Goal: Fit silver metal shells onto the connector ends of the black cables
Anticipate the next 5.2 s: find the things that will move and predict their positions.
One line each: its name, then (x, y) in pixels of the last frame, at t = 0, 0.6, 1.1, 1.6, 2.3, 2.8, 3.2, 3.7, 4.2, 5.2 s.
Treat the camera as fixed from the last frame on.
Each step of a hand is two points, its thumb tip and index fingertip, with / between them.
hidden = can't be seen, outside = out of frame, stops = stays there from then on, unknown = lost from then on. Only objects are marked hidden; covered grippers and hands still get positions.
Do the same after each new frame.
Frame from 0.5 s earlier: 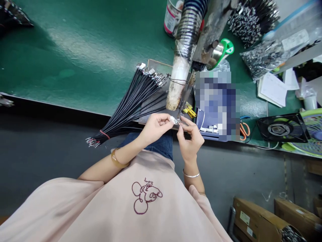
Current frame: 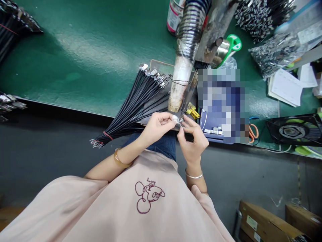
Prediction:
silver metal connector shell: (180, 122) (181, 139) (181, 123) (182, 125) hidden hidden hidden hidden hidden hidden
silver metal connector shell: hidden hidden hidden hidden (217, 129) (206, 128) (185, 127) (181, 126) stops
thin solder wire: (206, 118) (234, 135) hidden hidden (220, 115) (216, 116) (209, 120) (212, 118) (209, 122) hidden
left hand: (179, 123)/(177, 126) (176, 141)/(173, 146) (179, 127)/(176, 128) (179, 126)/(178, 129) (167, 121)/(171, 119) (168, 126)/(171, 126) (175, 131)/(180, 131) (180, 130)/(174, 139) (180, 132)/(177, 134) (181, 130)/(178, 131)
right hand: (182, 129)/(180, 132) (228, 145)/(234, 140) (218, 126)/(221, 130) (224, 124)/(226, 128) (219, 131)/(222, 134) (207, 132)/(209, 135) (188, 131)/(187, 131) (183, 130)/(181, 128) (183, 130)/(181, 129) (185, 134)/(183, 134)

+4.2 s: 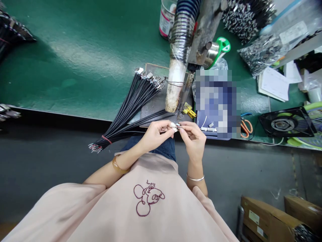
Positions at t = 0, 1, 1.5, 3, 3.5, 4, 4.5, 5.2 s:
left hand: (178, 131)/(175, 133) (180, 129)/(176, 130) (181, 128)/(176, 129) (175, 126)/(174, 129) (175, 126)/(175, 128) (176, 122)/(177, 124) (174, 124)/(177, 124) (175, 127)/(176, 130)
right hand: (181, 129)/(179, 128) (183, 133)/(182, 132) (188, 132)/(186, 132) (181, 132)/(181, 133) (181, 131)/(180, 132) (180, 127)/(178, 127) (180, 126)/(178, 126) (182, 127)/(181, 127)

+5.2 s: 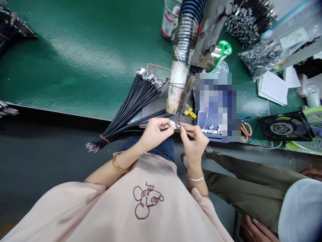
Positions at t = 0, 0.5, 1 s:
left hand: (176, 128)/(176, 131) (176, 128)/(177, 132) (173, 124)/(179, 123)

